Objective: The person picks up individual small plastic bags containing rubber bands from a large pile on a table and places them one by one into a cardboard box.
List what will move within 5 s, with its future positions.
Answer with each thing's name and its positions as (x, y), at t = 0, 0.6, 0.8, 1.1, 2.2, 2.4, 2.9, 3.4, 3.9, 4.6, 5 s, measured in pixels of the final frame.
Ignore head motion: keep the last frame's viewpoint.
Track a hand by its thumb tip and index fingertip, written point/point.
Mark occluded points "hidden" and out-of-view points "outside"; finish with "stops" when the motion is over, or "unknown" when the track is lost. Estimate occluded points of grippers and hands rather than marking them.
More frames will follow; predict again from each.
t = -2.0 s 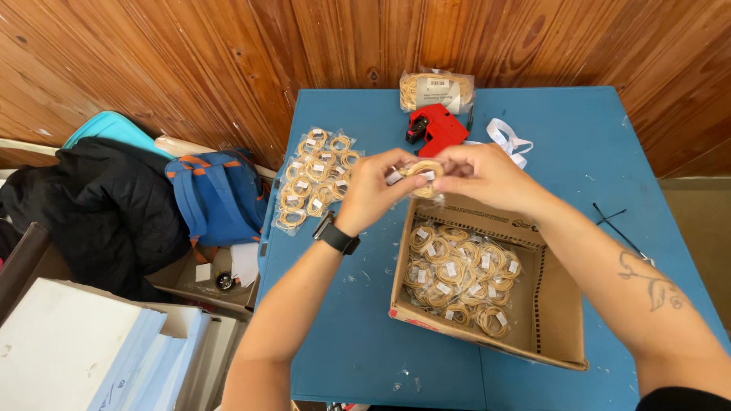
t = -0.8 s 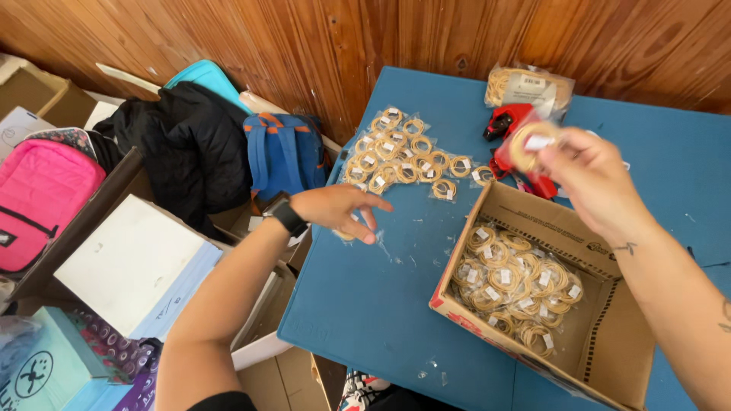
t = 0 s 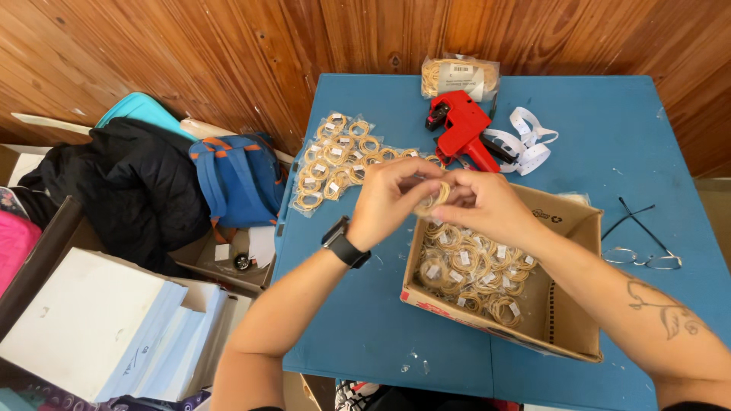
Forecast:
small bag of rubber bands: (433, 198) (423, 191) (407, 179) (408, 176) hidden hidden hidden hidden hidden hidden hidden
small bag of rubber bands: (310, 182) (310, 182) (310, 182) (310, 182) (310, 182) (310, 182) (331, 176) (353, 171) (436, 148) hidden hidden
left hand: (442, 183)/(446, 173) (437, 170)/(434, 168) (421, 167)/(417, 162) (418, 159)/(416, 157) (311, 166)/(312, 138) (364, 212)/(396, 200) (344, 188)/(331, 175) (368, 183)/(352, 152) (408, 162)/(408, 150) (314, 170)/(314, 157) (302, 186)/(301, 193)
right hand: (432, 215)/(433, 192) (439, 208)/(438, 200) (441, 202)/(439, 203) (436, 199)/(445, 217) (412, 112)/(361, 132) (381, 135)/(329, 164) (437, 178)/(427, 167) (425, 184)/(421, 162) (438, 149)/(440, 146) (488, 190)/(473, 172) (482, 198)/(469, 184)

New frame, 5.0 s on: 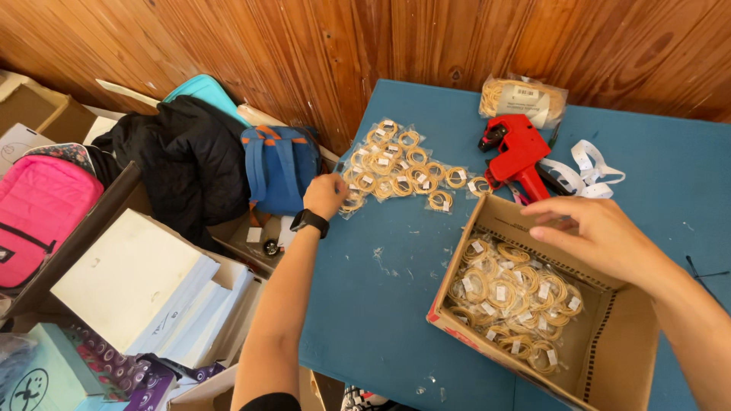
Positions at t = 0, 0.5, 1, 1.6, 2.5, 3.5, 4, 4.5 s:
small bag of rubber bands: (351, 201) (354, 202) (385, 182) (402, 176) (422, 188) (426, 195) (505, 232) hidden
left hand: (344, 187)/(342, 193) (348, 206)/(341, 204) (381, 184)/(373, 180) (401, 179)/(388, 167) (390, 161)/(396, 189) (412, 178)/(406, 200) (371, 268)/(378, 261) (332, 200)/(321, 187)
right hand: (533, 232)/(520, 215) (483, 231)/(470, 219) (448, 215)/(445, 185) (464, 170)/(459, 187) (430, 190)/(443, 205) (434, 198)/(449, 213) (518, 238)/(508, 248) (535, 253)/(515, 233)

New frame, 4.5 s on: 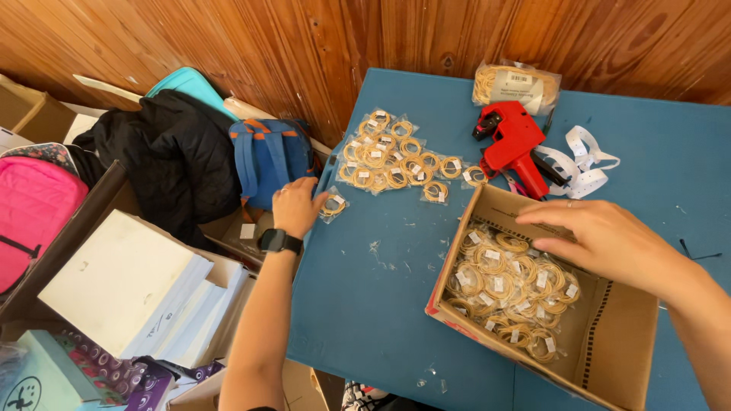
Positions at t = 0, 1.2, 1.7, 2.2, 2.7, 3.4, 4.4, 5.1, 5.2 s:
small bag of rubber bands: (332, 204) (420, 215) (433, 204) (498, 205) hidden hidden hidden hidden hidden
small bag of rubber bands: (348, 172) (348, 172) (348, 172) (348, 172) (348, 172) (407, 191) (510, 251) hidden hidden
small bag of rubber bands: (354, 151) (354, 151) (354, 151) (354, 151) (354, 151) (354, 151) (354, 151) (374, 154) (391, 164)
left hand: (327, 194)/(315, 180) (417, 220)/(414, 195) (373, 180)/(386, 203) (380, 193)/(372, 211) (364, 177)/(354, 171) (420, 202)/(411, 169) (356, 157)/(360, 147) (382, 162)/(374, 148) (407, 171)/(395, 141)
right hand: (537, 243)/(515, 223) (439, 194)/(440, 188) (443, 206)/(442, 205) (515, 191)/(501, 190) (549, 212)/(536, 205) (477, 214)/(469, 192) (531, 227)/(516, 203) (523, 224)/(510, 201) (507, 218)/(496, 195)

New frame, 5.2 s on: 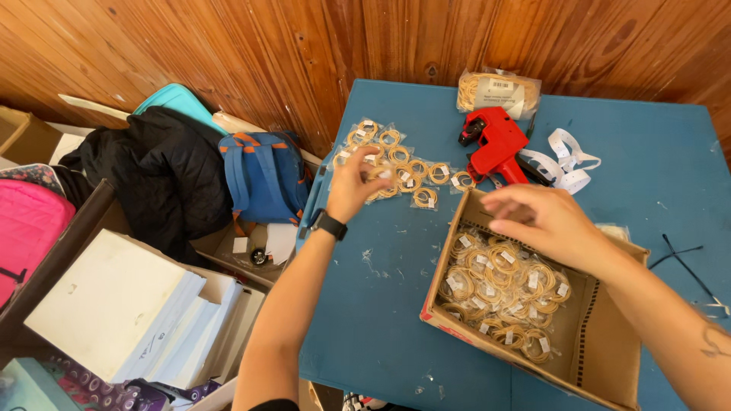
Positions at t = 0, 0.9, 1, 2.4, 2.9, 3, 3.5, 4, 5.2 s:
small bag of rubber bands: (377, 177) (455, 226) (470, 228) hidden hidden hidden hidden hidden hidden
small bag of rubber bands: (407, 179) (407, 179) (407, 179) (407, 179) (406, 179) (406, 178) (482, 211) hidden hidden
small bag of rubber bands: (387, 188) hidden hidden hidden (403, 192) (403, 191) (446, 227) (448, 217) hidden
left hand: (393, 183)/(380, 154) (456, 208)/(448, 196) (462, 212)/(454, 195) (384, 164)/(409, 157) (397, 184)/(399, 182) (397, 185)/(399, 184) (451, 230)/(451, 221) (451, 218)/(453, 208) (417, 170)/(421, 169)
right hand: (492, 227)/(481, 204) (457, 227)/(455, 207) (463, 228)/(465, 217) (541, 247)/(526, 234) (526, 247)/(511, 234) (525, 243)/(512, 225) (489, 213)/(478, 194) (498, 241)/(490, 207) (524, 238)/(513, 212)

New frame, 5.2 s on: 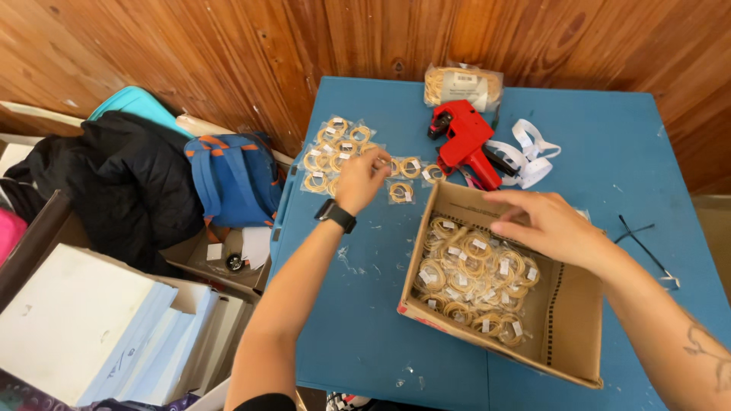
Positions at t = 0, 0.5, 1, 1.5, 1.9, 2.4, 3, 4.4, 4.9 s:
small bag of rubber bands: (400, 192) (397, 201) (416, 196) (445, 193) (452, 186) (478, 238) hidden hidden hidden
small bag of rubber bands: (391, 167) (391, 167) (391, 167) (391, 167) (391, 167) (391, 167) (391, 167) (392, 175) (373, 207)
small bag of rubber bands: (410, 167) (410, 167) (410, 167) (410, 167) (410, 167) (410, 167) (410, 167) (433, 130) (463, 92)
left hand: (389, 166)/(392, 164) (401, 206)/(396, 196) (423, 213)/(417, 188) (429, 182)/(429, 173) (443, 204)/(440, 196) (402, 208)/(400, 218) (400, 159)/(390, 144) (397, 171)/(400, 172) (380, 209)/(374, 214)
right hand: (492, 227)/(482, 202) (485, 230)/(473, 212) (421, 195)/(422, 183) (443, 200)/(441, 195) (449, 192)/(450, 191) (486, 234)/(473, 235) (493, 234)/(477, 213) (439, 136)/(435, 132) (468, 102)/(468, 94)

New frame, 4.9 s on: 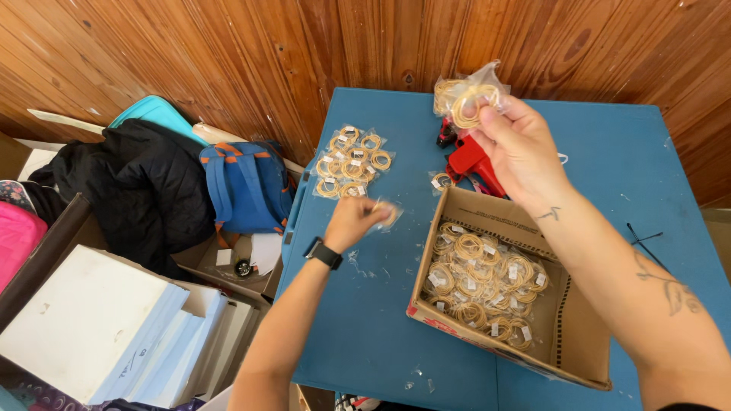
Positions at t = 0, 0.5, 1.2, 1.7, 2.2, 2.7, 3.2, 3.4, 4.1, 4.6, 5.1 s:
small bag of rubber bands: (384, 213) (387, 153) (441, 156) (458, 161) (454, 176) (491, 180) (453, 169) (438, 168) (483, 224) hidden hidden
small bag of rubber bands: (474, 103) (434, 150) (443, 150) (460, 156) (457, 172) hidden hidden hidden hidden hidden hidden
left hand: (391, 215)/(385, 221) (382, 151)/(389, 156) (432, 173)/(427, 200) (391, 174)/(383, 184) (413, 121)/(420, 132) (363, 192)/(373, 177) (379, 164)/(361, 181) (417, 175)/(417, 162) (359, 254)/(359, 259) (359, 199)/(343, 182) (395, 175)/(389, 166)
right hand: (481, 110)/(481, 103) (450, 146)/(442, 142) (443, 154)/(444, 151) (462, 166)/(464, 155) (450, 183)/(465, 185) (491, 201)/(478, 193) (465, 178)/(471, 145) (447, 178)/(452, 146) (501, 226)/(482, 212) (501, 227)/(485, 208) (440, 203)/(434, 167)

